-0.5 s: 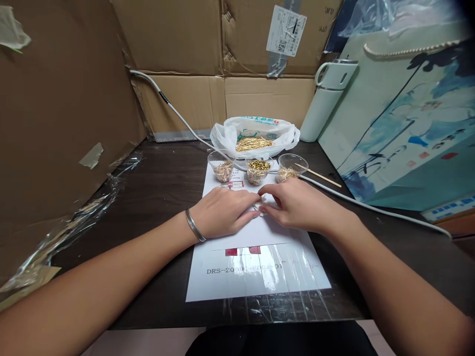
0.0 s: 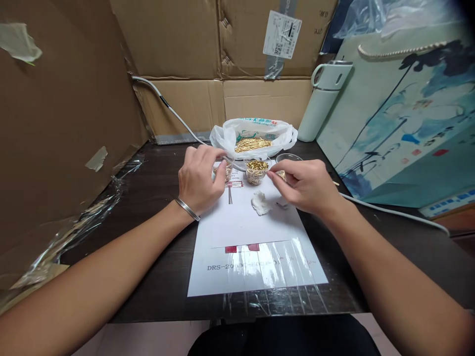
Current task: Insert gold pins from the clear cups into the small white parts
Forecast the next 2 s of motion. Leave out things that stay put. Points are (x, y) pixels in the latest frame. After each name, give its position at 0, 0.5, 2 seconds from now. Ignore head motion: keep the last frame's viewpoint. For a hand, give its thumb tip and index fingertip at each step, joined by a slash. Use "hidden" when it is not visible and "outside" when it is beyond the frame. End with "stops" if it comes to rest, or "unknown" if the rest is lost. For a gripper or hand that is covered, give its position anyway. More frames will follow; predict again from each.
left hand: (226, 165)/(227, 159) (230, 165)/(225, 174) (231, 165)/(225, 176)

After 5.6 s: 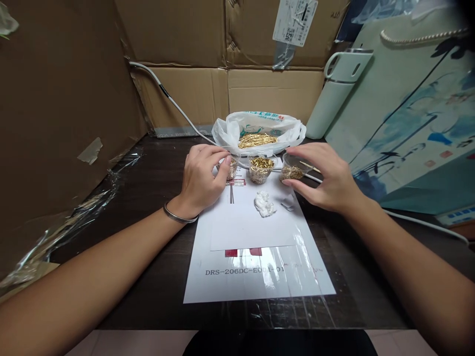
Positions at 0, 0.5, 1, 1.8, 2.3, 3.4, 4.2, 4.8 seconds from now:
left hand: (229, 161)/(233, 157) (227, 165)/(236, 157) (223, 161)/(231, 158) (255, 196)/(262, 186) (273, 179)/(271, 173) (269, 206)/(269, 208) (267, 203)/(265, 205) (270, 206)/(269, 208)

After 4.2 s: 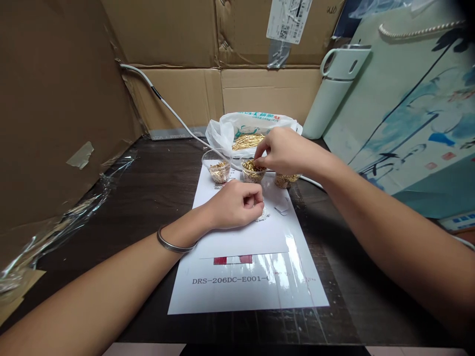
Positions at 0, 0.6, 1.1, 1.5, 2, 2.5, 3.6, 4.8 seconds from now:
left hand: (259, 208)/(257, 211) (262, 211)/(262, 213) (260, 209)/(260, 210) (263, 212)/(260, 214) (265, 213)/(264, 214) stops
right hand: (261, 163)/(261, 166) (278, 202)/(274, 200) (277, 200)/(274, 202) (274, 204)/(270, 205) (271, 209)/(267, 209) (276, 205)/(274, 206) (278, 208)/(273, 205) (274, 204)/(275, 209)

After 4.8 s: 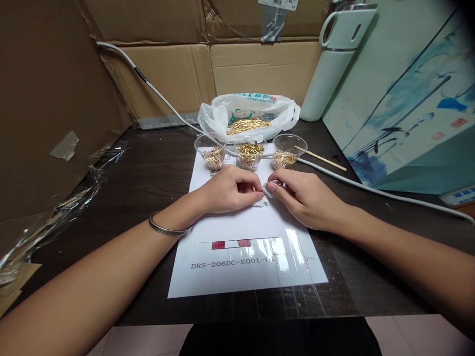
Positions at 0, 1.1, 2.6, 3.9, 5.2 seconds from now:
left hand: (263, 197)/(261, 199) (262, 196)/(265, 196) (261, 186)/(261, 190) (265, 197)/(265, 182) (259, 197)/(259, 190)
right hand: (271, 186)/(272, 192) (263, 189)/(272, 196) (272, 174)/(282, 188) (275, 179)/(278, 192) (273, 183)/(268, 190)

